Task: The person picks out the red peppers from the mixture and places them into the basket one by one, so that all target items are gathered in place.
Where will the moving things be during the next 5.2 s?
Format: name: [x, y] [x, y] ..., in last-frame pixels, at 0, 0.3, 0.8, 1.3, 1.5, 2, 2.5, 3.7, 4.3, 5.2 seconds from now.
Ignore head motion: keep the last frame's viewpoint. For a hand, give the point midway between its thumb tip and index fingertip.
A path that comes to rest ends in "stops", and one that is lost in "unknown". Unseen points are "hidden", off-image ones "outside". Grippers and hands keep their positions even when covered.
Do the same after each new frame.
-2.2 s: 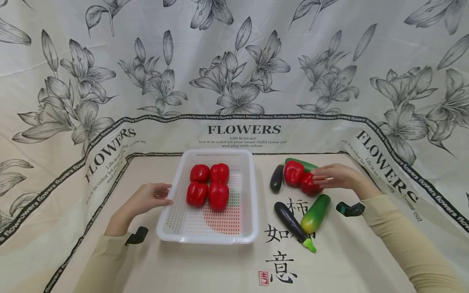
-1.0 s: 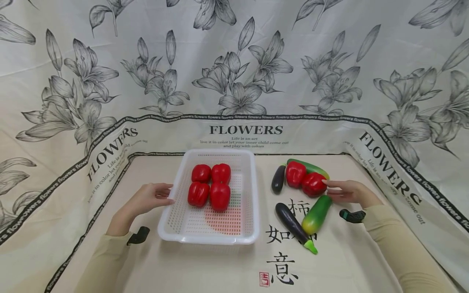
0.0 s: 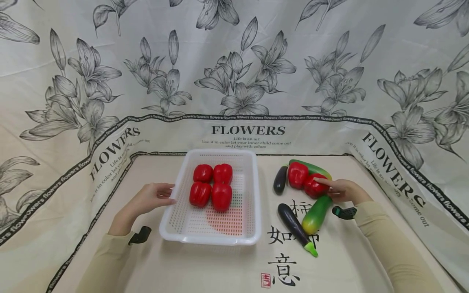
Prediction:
red bell pepper: [316, 186] [315, 186] [315, 187] [315, 187] [316, 186] [320, 184] [323, 183] [317, 181] [304, 180] [282, 181]
right hand: [330, 183] [329, 184] [328, 184] [327, 185] [327, 185] [331, 184] [333, 182] [325, 177] [312, 177] [291, 176]

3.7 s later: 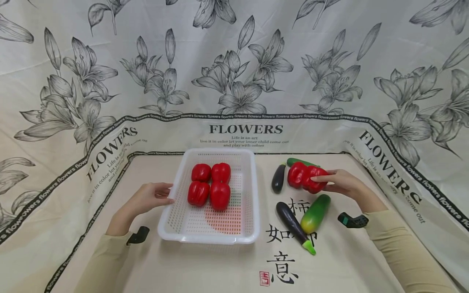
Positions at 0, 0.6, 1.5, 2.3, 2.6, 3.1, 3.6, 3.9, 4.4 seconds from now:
red bell pepper: [314, 179] [302, 179] [280, 179] [258, 183] [251, 184] [237, 186] [222, 190] [215, 193] [205, 198]
right hand: [322, 175] [310, 176] [288, 175] [265, 179] [258, 180] [245, 182] [229, 187] [223, 190] [212, 194]

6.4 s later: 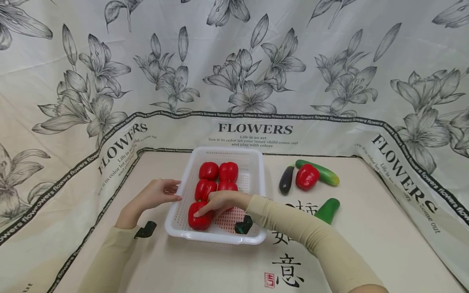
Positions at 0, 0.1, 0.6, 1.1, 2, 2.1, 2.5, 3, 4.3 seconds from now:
right hand: [208, 214] [209, 216] [211, 216] [214, 212] [232, 190] [237, 186] [253, 177] [274, 168] [322, 177]

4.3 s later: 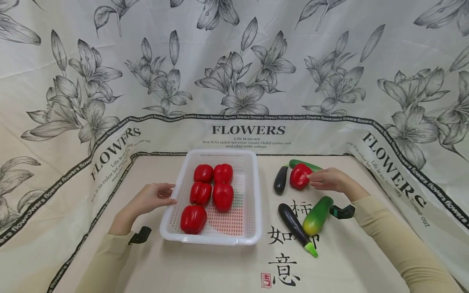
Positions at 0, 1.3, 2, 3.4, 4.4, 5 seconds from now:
red bell pepper: [300, 177] [299, 176] [297, 176] [295, 176] [296, 176] [290, 177]
right hand: [315, 176] [311, 178] [309, 176] [304, 175] [304, 172] [298, 173]

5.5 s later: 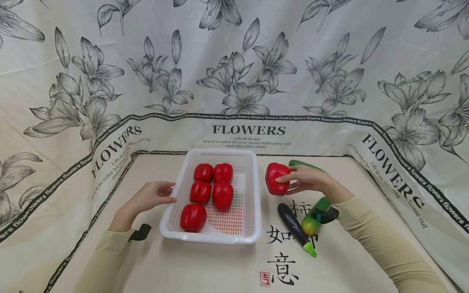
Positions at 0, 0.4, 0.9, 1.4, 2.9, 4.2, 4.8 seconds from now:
red bell pepper: [278, 178] [267, 180] [252, 183] [238, 187] [215, 211] [219, 220] [218, 220]
right hand: [286, 176] [274, 179] [259, 182] [245, 186] [221, 207] [233, 217] unknown

